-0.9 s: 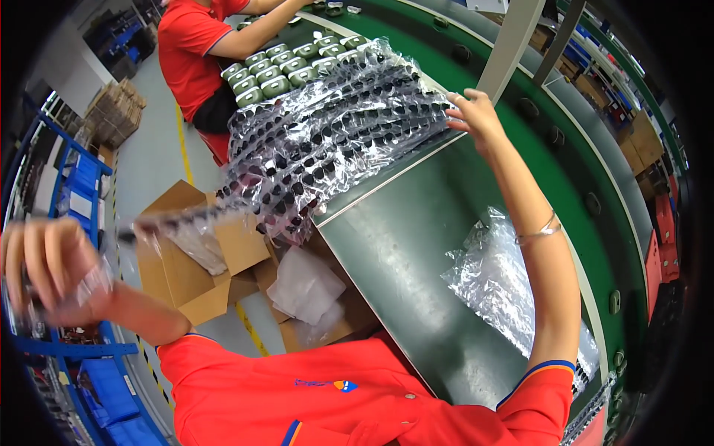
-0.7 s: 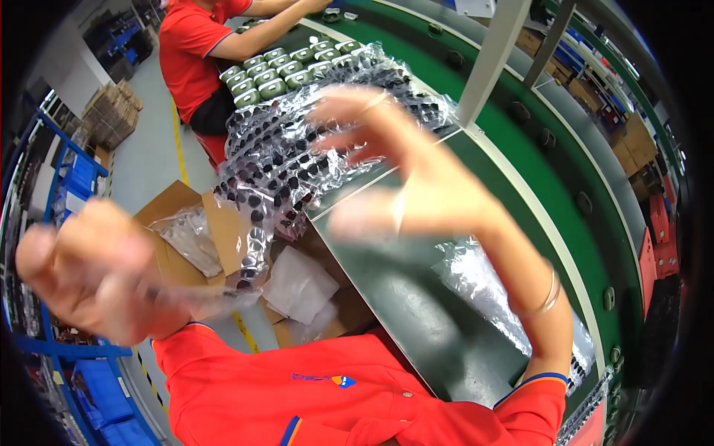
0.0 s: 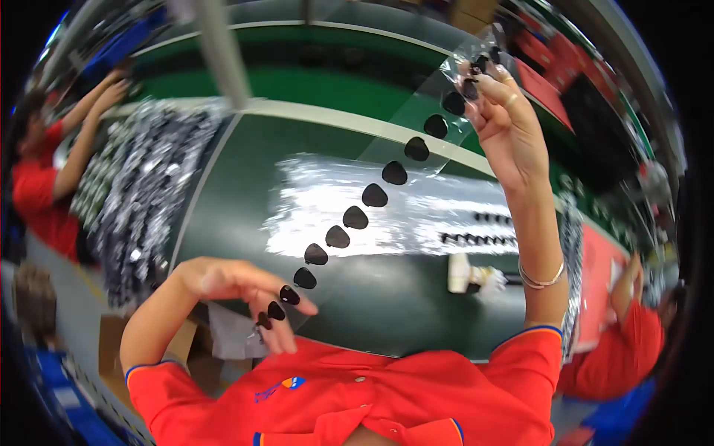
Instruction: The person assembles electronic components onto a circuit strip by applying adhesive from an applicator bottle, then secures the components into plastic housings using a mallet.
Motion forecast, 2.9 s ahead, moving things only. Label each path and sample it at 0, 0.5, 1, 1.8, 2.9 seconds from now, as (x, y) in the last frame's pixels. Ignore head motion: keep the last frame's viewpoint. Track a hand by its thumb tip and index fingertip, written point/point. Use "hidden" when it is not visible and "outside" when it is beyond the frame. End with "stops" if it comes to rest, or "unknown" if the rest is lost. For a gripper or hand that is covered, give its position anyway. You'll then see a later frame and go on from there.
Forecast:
clear plastic strip of black components: (374, 196) (440, 192) (431, 192) (441, 195) (441, 195)
olive green plastic housing: (353, 56) (353, 56) (353, 56) (353, 56) (415, 92)
left hand: (218, 286)/(306, 308) (319, 183)/(331, 170) (324, 183)/(329, 172) (404, 135)/(413, 106) (408, 107)/(397, 84)
right hand: (490, 82)/(482, 61) (531, 208)/(549, 180) (517, 206)/(531, 177) (537, 191)/(539, 182) (478, 274)/(489, 237)

